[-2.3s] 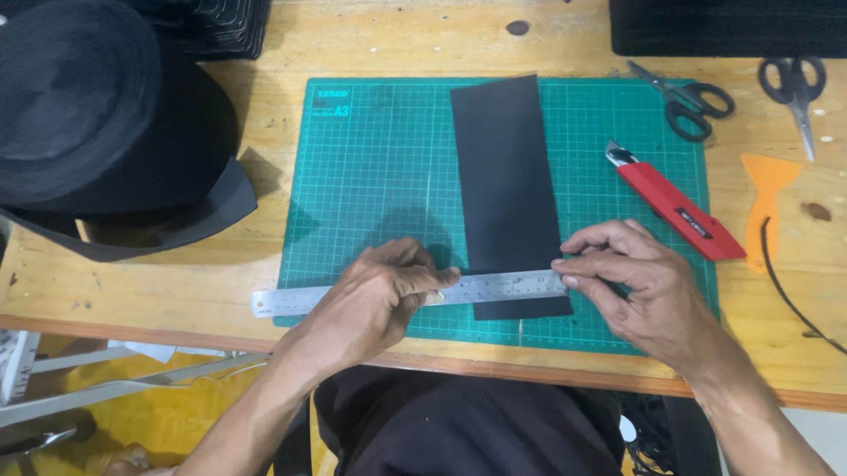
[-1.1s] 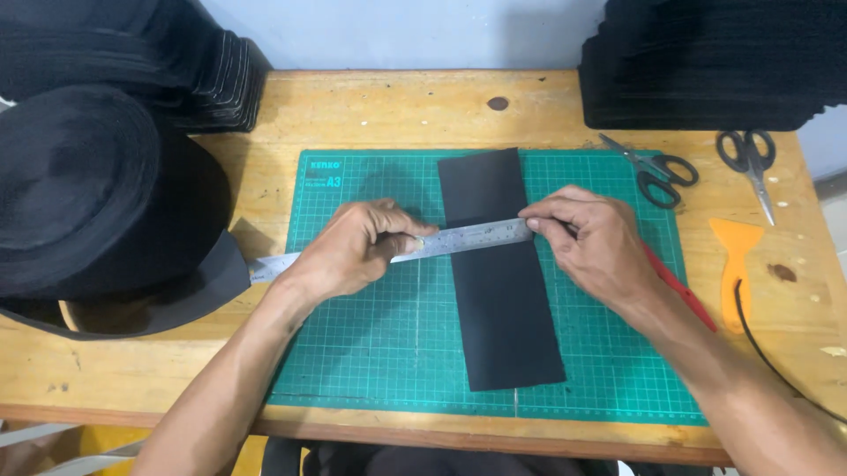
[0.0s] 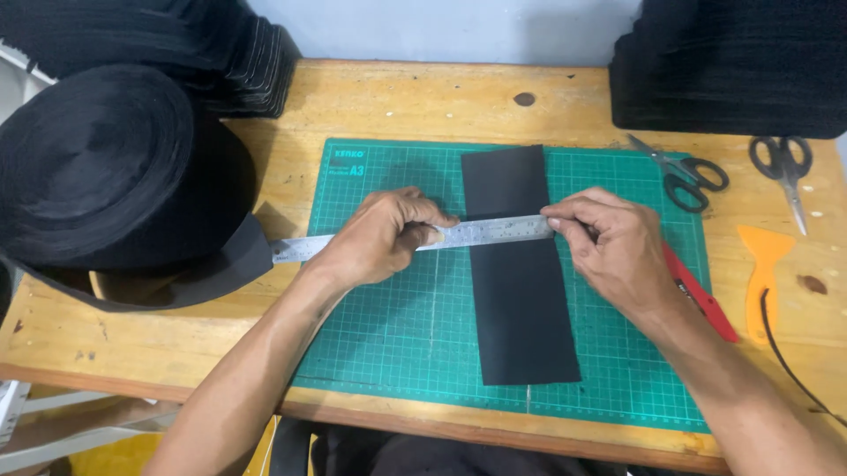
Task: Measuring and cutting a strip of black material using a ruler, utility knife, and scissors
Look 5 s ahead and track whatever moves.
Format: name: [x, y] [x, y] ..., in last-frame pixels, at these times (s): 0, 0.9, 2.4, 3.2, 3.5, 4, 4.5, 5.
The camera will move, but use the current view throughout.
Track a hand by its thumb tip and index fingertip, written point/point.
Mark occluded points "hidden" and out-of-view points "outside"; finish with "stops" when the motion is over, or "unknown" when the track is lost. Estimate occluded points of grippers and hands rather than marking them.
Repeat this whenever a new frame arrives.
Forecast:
steel ruler: [413, 238] [407, 161] [419, 245] [414, 242] [413, 241] [412, 243] [413, 243] [403, 168]
left hand: [436, 233]/[455, 231] [432, 159]/[453, 150] [443, 238]/[463, 233] [437, 235]/[459, 231] [436, 234]/[457, 231] [437, 235]/[455, 233] [432, 237]/[456, 234] [429, 162]/[448, 156]
right hand: [558, 215]/[543, 214] [523, 249]/[540, 210] [564, 218]/[546, 210] [554, 217]/[543, 212] [555, 218]/[542, 213] [552, 221]/[542, 218] [553, 223]/[544, 209] [520, 255]/[539, 205]

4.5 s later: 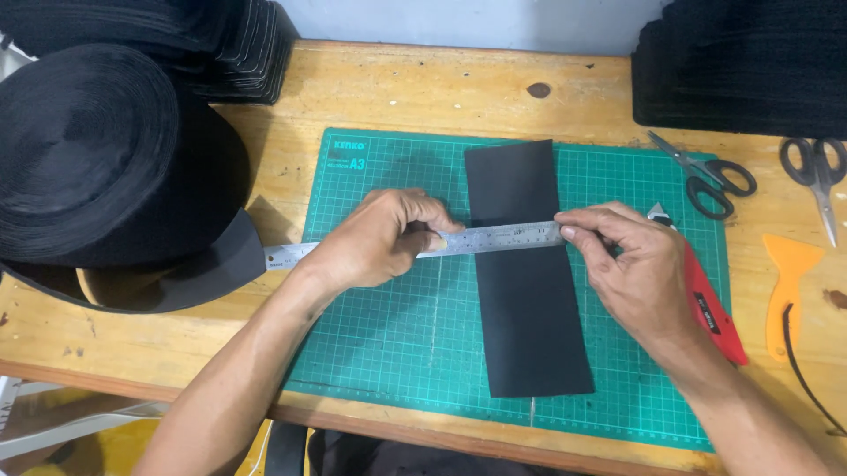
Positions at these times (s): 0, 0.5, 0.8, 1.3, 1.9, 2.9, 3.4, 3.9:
steel ruler: [414, 246] [408, 160] [412, 150] [404, 155] [405, 151] [411, 210] [530, 217] [669, 165]
left hand: [434, 239]/[460, 238] [433, 159]/[454, 153] [433, 153]/[454, 143] [427, 154]/[449, 148] [427, 154]/[450, 146] [444, 182]/[426, 154] [518, 176]/[496, 164] [508, 202]/[493, 145]
right hand: [565, 230]/[556, 214] [528, 263]/[551, 211] [529, 263]/[550, 216] [524, 272]/[546, 215] [525, 270]/[546, 218] [531, 271]/[564, 210] [533, 267]/[549, 243] [650, 208]/[658, 183]

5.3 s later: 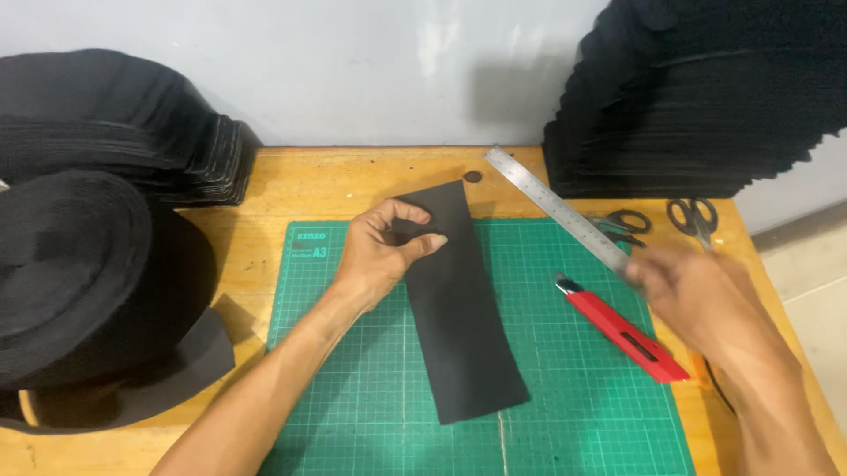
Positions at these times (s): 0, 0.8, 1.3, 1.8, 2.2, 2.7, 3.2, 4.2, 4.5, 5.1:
rectangular black material strip: [458, 301] [460, 293] [459, 287] [471, 281] [470, 237] [413, 187] [419, 197] [422, 200] stops
black-handled scissors: [609, 226] [613, 268] [580, 251] [508, 254] [540, 206] [529, 278] [523, 286] stops
left hand: [444, 239]/[426, 222] [455, 244]/[440, 229] [459, 253]/[446, 233] [475, 253]/[465, 224] [486, 272]/[479, 238] [440, 216]/[420, 170] [446, 225]/[429, 177] [445, 222]/[433, 183] stops
right hand: [631, 270]/[630, 265] [613, 296]/[629, 255] [578, 288]/[612, 243] [503, 285]/[529, 256] [521, 225]/[531, 227] [525, 302]/[519, 314] [525, 305]/[542, 333] [523, 309]/[540, 328] [521, 310]/[535, 329] [522, 306]/[532, 329]

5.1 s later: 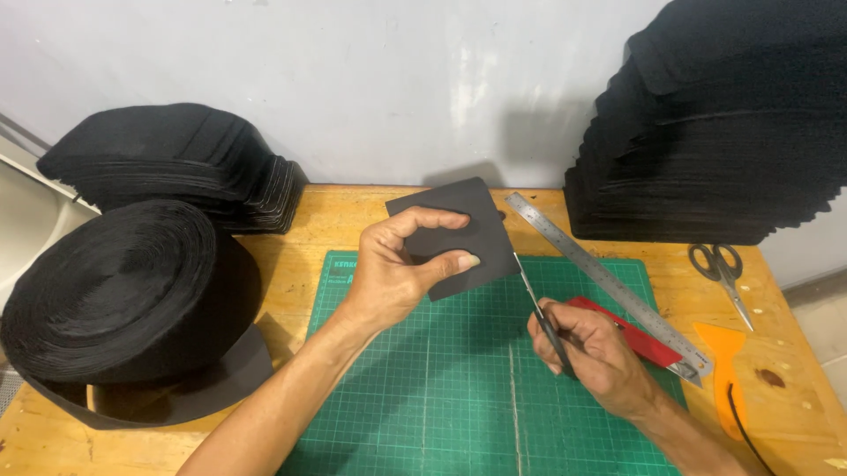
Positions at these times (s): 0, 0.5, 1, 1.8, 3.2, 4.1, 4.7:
rectangular black material strip: [453, 238] [454, 240] [446, 233] [449, 236] [497, 266] [442, 235] [442, 239]
black-handled scissors: [541, 316] [544, 315] [541, 316] [551, 310] [563, 283] [526, 317] [524, 319]
left hand: [474, 259]/[464, 225] [474, 262]/[464, 227] [467, 253]/[456, 218] [468, 254]/[460, 223] [516, 304]/[509, 280] [483, 255]/[480, 242] [487, 258]/[479, 250]
right hand: [542, 339]/[551, 361] [541, 340]/[551, 357] [542, 339]/[557, 365] [551, 333]/[551, 353] [545, 311]/[558, 292] [520, 344]/[516, 358] [516, 340]/[520, 360]

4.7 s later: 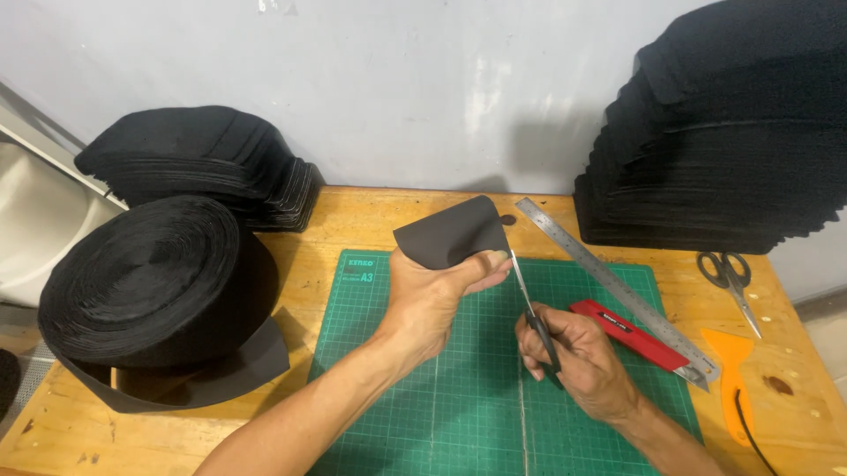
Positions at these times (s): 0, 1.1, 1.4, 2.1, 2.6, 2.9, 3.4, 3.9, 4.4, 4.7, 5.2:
rectangular black material strip: [457, 237] [457, 238] [457, 238] [469, 248] [486, 267] [504, 277] [465, 234] [474, 246] [471, 243] [475, 247] [484, 253]
black-handled scissors: [533, 317] [531, 316] [533, 315] [542, 313] [587, 284] [592, 280] [561, 311] [550, 309] [551, 316] [550, 313] [555, 305]
left hand: [500, 256]/[491, 248] [499, 259]/[495, 238] [501, 259]/[496, 241] [515, 275]/[508, 262] [533, 298]/[521, 280] [527, 297]/[523, 269] [484, 247]/[471, 223] [497, 261]/[486, 233] [495, 262]/[483, 240] [496, 265]/[485, 241] [503, 275]/[491, 247]
right hand: [525, 337]/[529, 357] [527, 333]/[531, 359] [526, 336]/[532, 358] [537, 339]/[545, 357] [562, 310]/[550, 311] [560, 310]/[566, 303] [559, 337]/[545, 335] [543, 337]/[545, 349] [544, 344]/[537, 345] [543, 338]/[542, 346] [546, 337]/[549, 346]

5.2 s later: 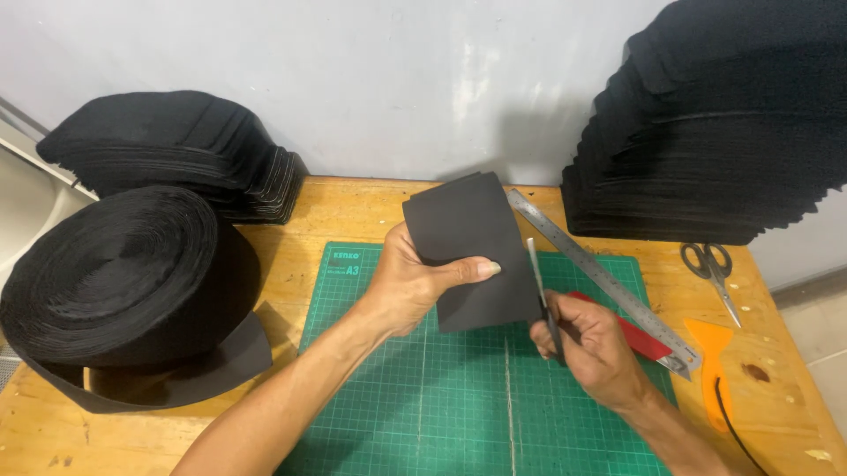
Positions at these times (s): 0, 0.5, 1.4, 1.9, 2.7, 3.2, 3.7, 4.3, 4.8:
rectangular black material strip: [472, 247] [475, 254] [480, 254] [458, 242] [462, 246] [482, 262] [473, 268] [454, 254] [460, 251]
black-handled scissors: [543, 299] [541, 301] [593, 283] [552, 300] [541, 308] [541, 303] [555, 313] [536, 319] [534, 314]
left hand: [491, 270]/[480, 241] [494, 273]/[483, 239] [512, 288]/[494, 264] [479, 249]/[468, 230] [487, 259]/[472, 240] [499, 275]/[484, 255] [488, 259]/[475, 240] [477, 247]/[465, 231] [487, 259]/[475, 245]
right hand: [534, 331]/[537, 341] [534, 329]/[537, 345] [558, 315]/[564, 313] [551, 327]/[535, 336] [539, 340]/[526, 339] [543, 320]/[556, 350] [530, 349]/[536, 321] [528, 340]/[522, 342] [523, 335]/[530, 351]

